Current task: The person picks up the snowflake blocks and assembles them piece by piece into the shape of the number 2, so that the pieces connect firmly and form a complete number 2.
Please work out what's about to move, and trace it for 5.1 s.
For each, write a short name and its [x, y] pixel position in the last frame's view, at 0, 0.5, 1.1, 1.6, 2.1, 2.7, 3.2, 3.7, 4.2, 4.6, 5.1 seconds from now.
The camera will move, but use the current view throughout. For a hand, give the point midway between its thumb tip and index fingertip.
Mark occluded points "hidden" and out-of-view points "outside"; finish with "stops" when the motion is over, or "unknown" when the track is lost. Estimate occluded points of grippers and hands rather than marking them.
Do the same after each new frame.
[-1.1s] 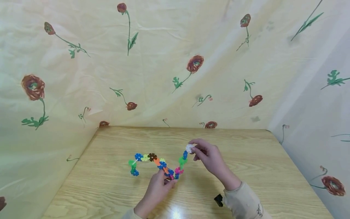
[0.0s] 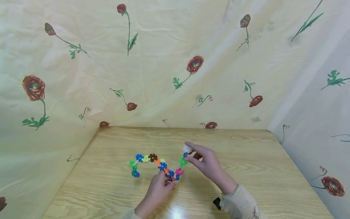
pale yellow snowflake block: hidden hidden hidden hidden hidden hidden hidden [185, 175] [192, 151] [195, 144] [192, 144]
right hand: [191, 151] [188, 153] [188, 154] [191, 150] [187, 161] [173, 166] [181, 169] [191, 175] [196, 150] [201, 141] [198, 142]

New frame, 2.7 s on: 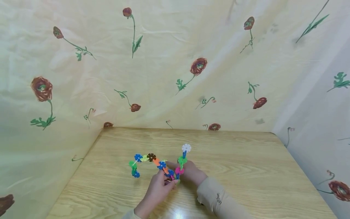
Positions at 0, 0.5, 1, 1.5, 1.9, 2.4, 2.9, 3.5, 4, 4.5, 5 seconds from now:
white snowflake block: [186, 148] [185, 147] [186, 149] [186, 149] [188, 150] [190, 151] [191, 154] [192, 153] [192, 152] [189, 153] [188, 153]
pale yellow snowflake block: hidden hidden [188, 176] [195, 153] [198, 146] [195, 145] [194, 148] [196, 146] [196, 146] [193, 148] [191, 149]
right hand: [176, 167] [183, 170] [194, 177] [200, 152] [204, 143] [201, 143] [199, 144] [201, 140] [202, 147] [197, 150] [196, 150]

